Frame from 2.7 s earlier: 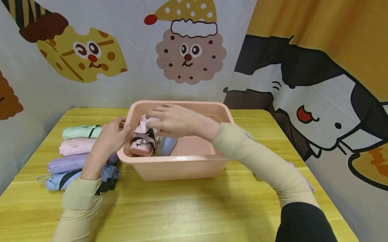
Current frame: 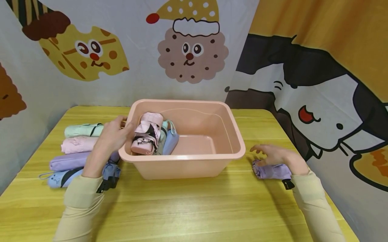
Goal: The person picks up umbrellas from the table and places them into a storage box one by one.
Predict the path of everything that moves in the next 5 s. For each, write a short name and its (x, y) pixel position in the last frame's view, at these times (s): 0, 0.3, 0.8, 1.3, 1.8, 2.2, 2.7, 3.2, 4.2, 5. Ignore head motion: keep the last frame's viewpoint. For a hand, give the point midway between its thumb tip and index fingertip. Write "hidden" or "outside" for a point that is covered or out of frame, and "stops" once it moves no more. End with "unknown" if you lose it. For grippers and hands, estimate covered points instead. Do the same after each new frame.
lavender folded umbrella: (273, 171) (273, 171) (272, 170) (272, 170) (270, 168) (266, 164) (260, 156) (259, 147) (257, 123) (249, 99)
right hand: (254, 159) (256, 167) (262, 173) (262, 173) (260, 171) (257, 165) (253, 156) (250, 149) (254, 124) (245, 99)

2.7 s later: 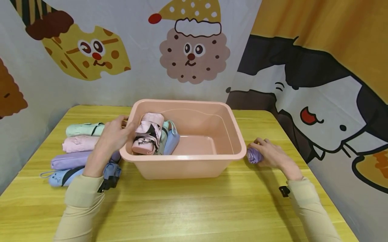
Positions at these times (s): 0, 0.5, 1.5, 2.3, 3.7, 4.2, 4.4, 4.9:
lavender folded umbrella: (263, 155) (261, 146) (260, 121) (252, 97) (194, 108) (177, 117) (174, 120) (171, 128)
right hand: (254, 157) (251, 150) (255, 125) (247, 99) (187, 114) (171, 127) (171, 129) (167, 137)

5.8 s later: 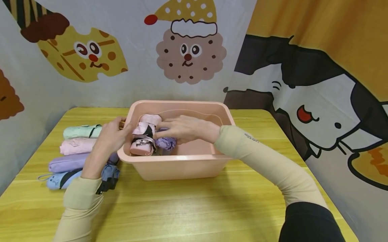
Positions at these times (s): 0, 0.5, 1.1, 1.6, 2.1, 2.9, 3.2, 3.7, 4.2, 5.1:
lavender folded umbrella: (167, 138) (180, 143) stops
mint green folded umbrella: (84, 132) (84, 132) (84, 132) (84, 132) (84, 132) (84, 132) (84, 132) (84, 132) (93, 130) (98, 126)
left hand: (130, 120) (130, 120) (130, 120) (130, 120) (130, 119) (130, 119) (126, 118) (102, 123) (100, 130) (105, 129)
right hand: (166, 141) (163, 143) (176, 118) (208, 107) (224, 109) (228, 114) stops

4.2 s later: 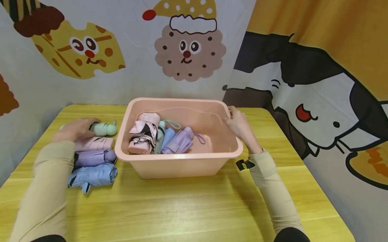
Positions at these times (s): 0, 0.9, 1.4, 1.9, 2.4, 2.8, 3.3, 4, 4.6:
mint green folded umbrella: (90, 128) (94, 125) (95, 118) (92, 108) (95, 97) (99, 88) (118, 84) (162, 92) (190, 108)
left hand: (97, 128) (102, 127) (104, 118) (100, 110) (104, 101) (110, 94) (128, 91) (167, 99) (191, 121)

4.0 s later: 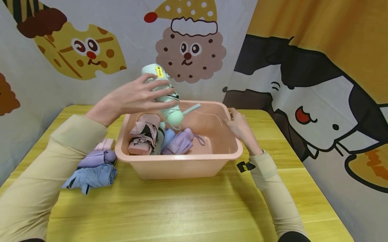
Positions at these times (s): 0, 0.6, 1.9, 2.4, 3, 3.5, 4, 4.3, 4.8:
mint green folded umbrella: (163, 93) (190, 109) (193, 135) (192, 136) (206, 142) stops
left hand: (168, 101) (192, 122) (199, 145) (198, 146) (201, 135) (191, 111) (150, 110) (119, 116) (92, 138)

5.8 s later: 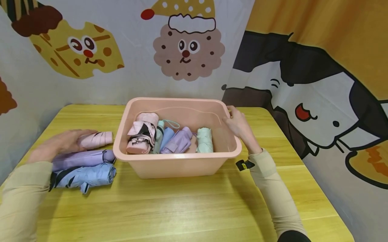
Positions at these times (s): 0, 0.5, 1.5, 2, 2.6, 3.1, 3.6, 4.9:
pale pink folded umbrella: (84, 141) (84, 142) (82, 136) (81, 122) (85, 111) (88, 105) (104, 102) (154, 109)
left hand: (91, 141) (90, 140) (87, 137) (84, 125) (88, 116) (94, 110) (113, 105) (157, 111)

